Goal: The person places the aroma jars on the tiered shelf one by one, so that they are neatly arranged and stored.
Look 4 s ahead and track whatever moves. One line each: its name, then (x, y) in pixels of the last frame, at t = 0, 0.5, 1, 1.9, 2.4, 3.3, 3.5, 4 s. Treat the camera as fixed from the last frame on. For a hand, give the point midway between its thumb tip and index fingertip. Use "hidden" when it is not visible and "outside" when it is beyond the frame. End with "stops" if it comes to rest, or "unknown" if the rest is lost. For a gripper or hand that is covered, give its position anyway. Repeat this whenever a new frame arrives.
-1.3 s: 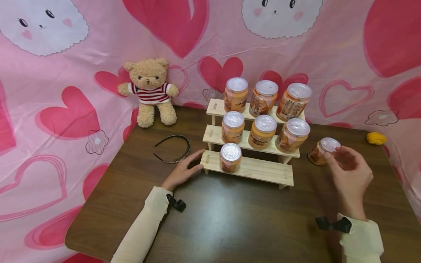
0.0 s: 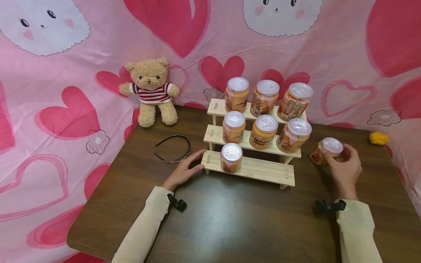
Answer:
orange aroma jar with silver lid: (326, 151) (326, 152) (327, 154) (341, 157) (340, 161) (302, 161) (291, 161) (274, 163)
right hand: (337, 146) (335, 146) (336, 147) (352, 153) (350, 157) (311, 157) (298, 156) (280, 158)

